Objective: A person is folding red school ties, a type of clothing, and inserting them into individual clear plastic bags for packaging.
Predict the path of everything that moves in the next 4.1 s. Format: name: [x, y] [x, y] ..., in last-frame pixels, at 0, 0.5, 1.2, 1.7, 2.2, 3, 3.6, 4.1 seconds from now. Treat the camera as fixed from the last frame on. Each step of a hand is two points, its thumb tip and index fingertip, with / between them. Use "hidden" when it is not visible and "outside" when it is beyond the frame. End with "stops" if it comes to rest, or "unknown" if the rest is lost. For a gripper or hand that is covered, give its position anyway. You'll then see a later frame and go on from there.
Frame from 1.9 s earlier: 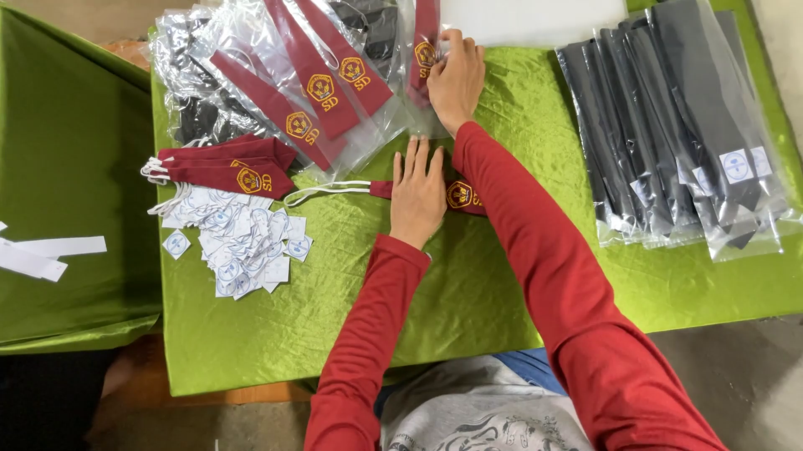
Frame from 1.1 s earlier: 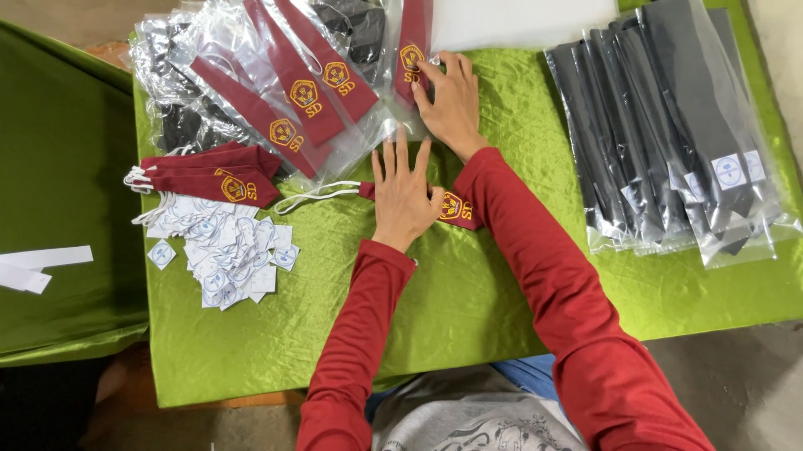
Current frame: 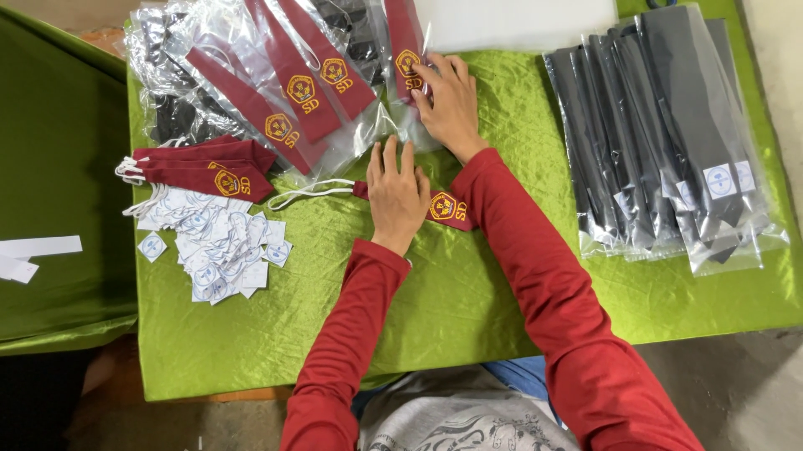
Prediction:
red school tie in clear bag: [404, 45] [405, 45] [408, 45] [394, 51] [389, 52] [342, 9] [359, 29] [359, 29]
left hand: [416, 169]/[409, 144] [426, 170]/[423, 150] [430, 173]/[430, 155] [428, 174]/[429, 155] [425, 173]/[426, 159] [431, 172]/[432, 156] [430, 170]/[430, 160] [425, 174]/[416, 166]
right hand: [414, 90]/[414, 66] [416, 90]/[425, 55] [428, 93]/[423, 53] [409, 87]/[419, 48] [398, 75]/[416, 36] outside [394, 91]/[382, 79] [463, 200]/[480, 172]

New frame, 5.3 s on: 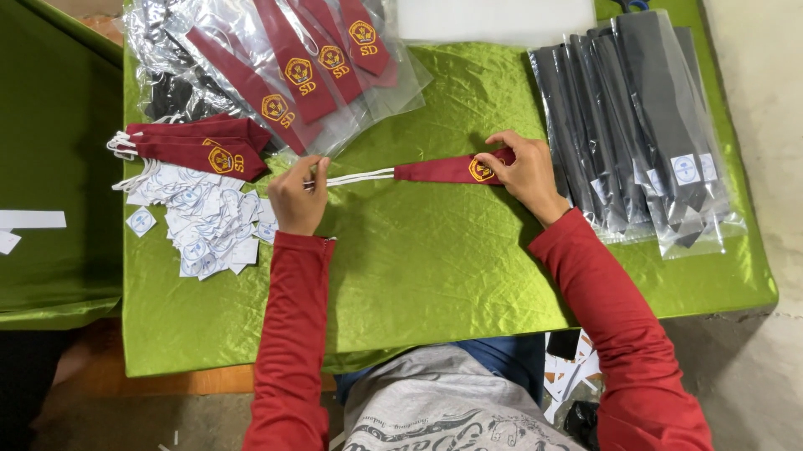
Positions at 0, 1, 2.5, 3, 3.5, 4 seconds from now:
red school tie with white cord: [454, 169] [447, 176] [439, 186] [437, 190] [451, 206] [441, 194]
left hand: [324, 158]/[323, 164] [424, 193]/[388, 156] [399, 176]/[381, 154] [386, 164]/[384, 165] [392, 168]/[398, 187] [396, 173]/[410, 159]
right hand: [478, 157]/[486, 143] [462, 170]/[461, 140] [446, 180]/[450, 178] [450, 187]/[460, 188] [407, 202]/[405, 200] [399, 175]/[396, 169]

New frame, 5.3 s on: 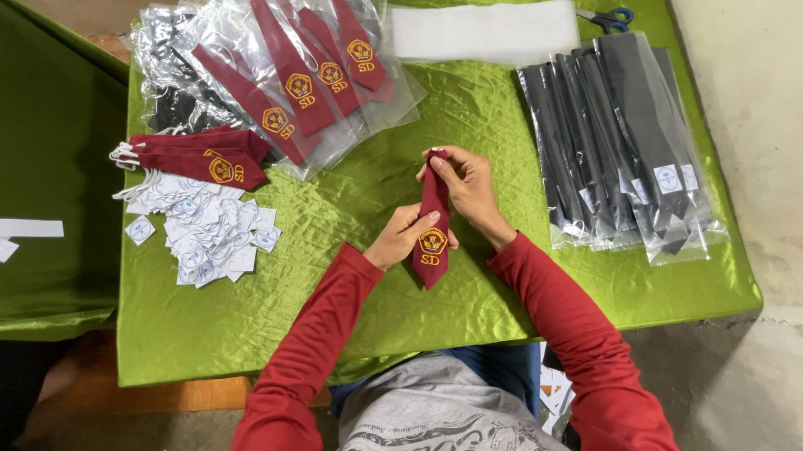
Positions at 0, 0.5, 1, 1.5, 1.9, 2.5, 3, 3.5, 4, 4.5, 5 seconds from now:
red school tie with white cord: [434, 219] [433, 209] [438, 212] [433, 222] [443, 211] [445, 202] [435, 199] [442, 189] [438, 186] [436, 194] [385, 162]
left hand: [443, 218]/[452, 229] [434, 214]/[445, 215] [441, 225]/[419, 243] [430, 182]/[425, 159] [452, 215]/[465, 216] [440, 255]/[425, 257] [437, 177]/[427, 142] [453, 211]/[457, 211] [406, 179]/[404, 173] [438, 175]/[438, 163] [373, 151]/[369, 144]
right hand: [428, 158]/[418, 154] [444, 149]/[443, 154] [444, 152]/[447, 150] [427, 167]/[427, 160] [444, 151]/[448, 158] [453, 136]/[453, 145] [427, 132]/[427, 140] [448, 121]/[446, 132] [447, 124]/[440, 124] [436, 128]/[430, 130] [419, 188]/[415, 179]

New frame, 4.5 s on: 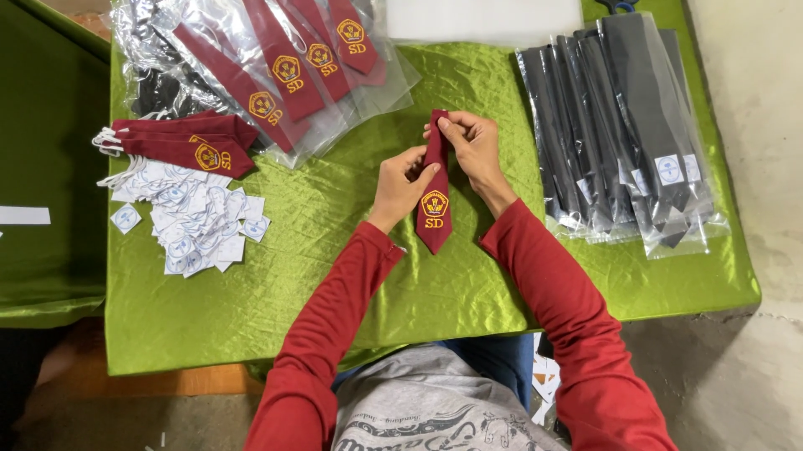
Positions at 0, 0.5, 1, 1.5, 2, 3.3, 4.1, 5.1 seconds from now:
red school tie with white cord: [435, 184] [383, 150] [425, 138] [417, 172] [448, 143] [423, 148] [418, 160] [426, 156]
left hand: [438, 165]/[438, 152] [370, 139]/[366, 132] [295, 141]/[283, 136] [429, 171]/[409, 132] [335, 135]/[330, 160] [385, 162]/[374, 137] [406, 183]/[413, 150] [365, 174]/[356, 149]
right hand: [436, 116]/[430, 117] [418, 178]/[414, 168] [472, 120]/[478, 136] [441, 161]/[447, 151] [488, 119]/[496, 115] [458, 144]/[457, 121] [426, 173]/[413, 142] [457, 150]/[462, 123]

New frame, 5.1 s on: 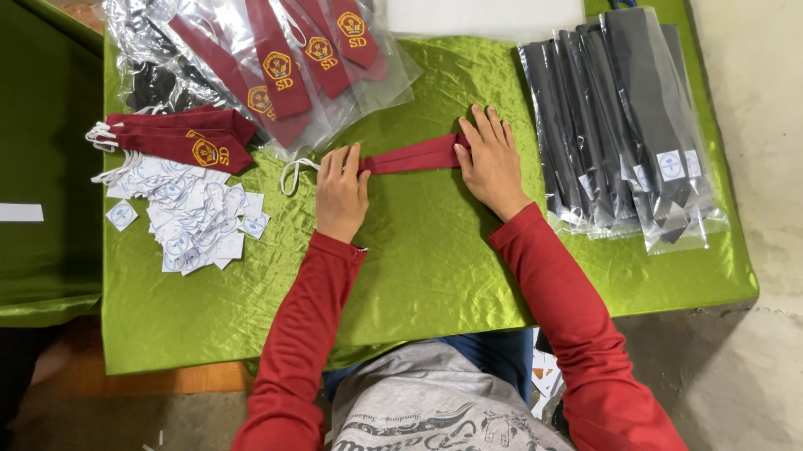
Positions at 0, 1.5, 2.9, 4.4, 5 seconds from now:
red school tie with white cord: [427, 154] [409, 205] [437, 196] [445, 196] [446, 201]
clear plastic bag: hidden hidden hidden [469, 23] [450, 64]
left hand: [365, 171]/[355, 147] [391, 167]/[412, 159] [428, 210]/[406, 239] [425, 142]/[426, 144] [410, 133]/[411, 119]
right hand: [458, 148]/[463, 120] [397, 175]/[407, 155] [426, 137]/[433, 140] [478, 37]/[479, 45] outside

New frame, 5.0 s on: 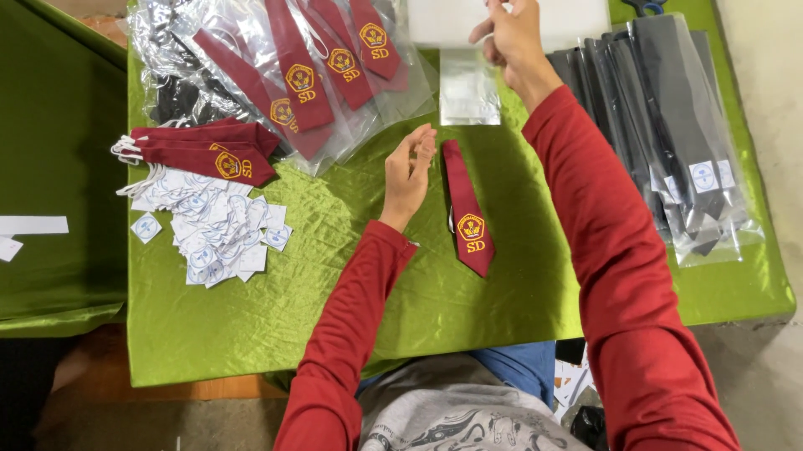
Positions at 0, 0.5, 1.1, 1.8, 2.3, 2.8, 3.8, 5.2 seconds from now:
clear plastic bag: [469, 69] [440, 85] [425, 87] [429, 84] [432, 78] [433, 80] [431, 89] [430, 112]
left hand: [431, 141]/[430, 126] [433, 141]/[420, 119] [421, 136]/[413, 124] [456, 185]/[432, 140] [460, 206]/[430, 146] [448, 172]/[409, 134] [426, 148]/[428, 124] [468, 277]/[452, 188]
right hand: [490, 4]/outside [463, 44]/[456, 47] [451, 150]/[463, 120] [465, 139]/[467, 139] [465, 136]/[467, 136] [465, 136]/[468, 137] [457, 141]/[466, 139] [465, 192]/[473, 191]

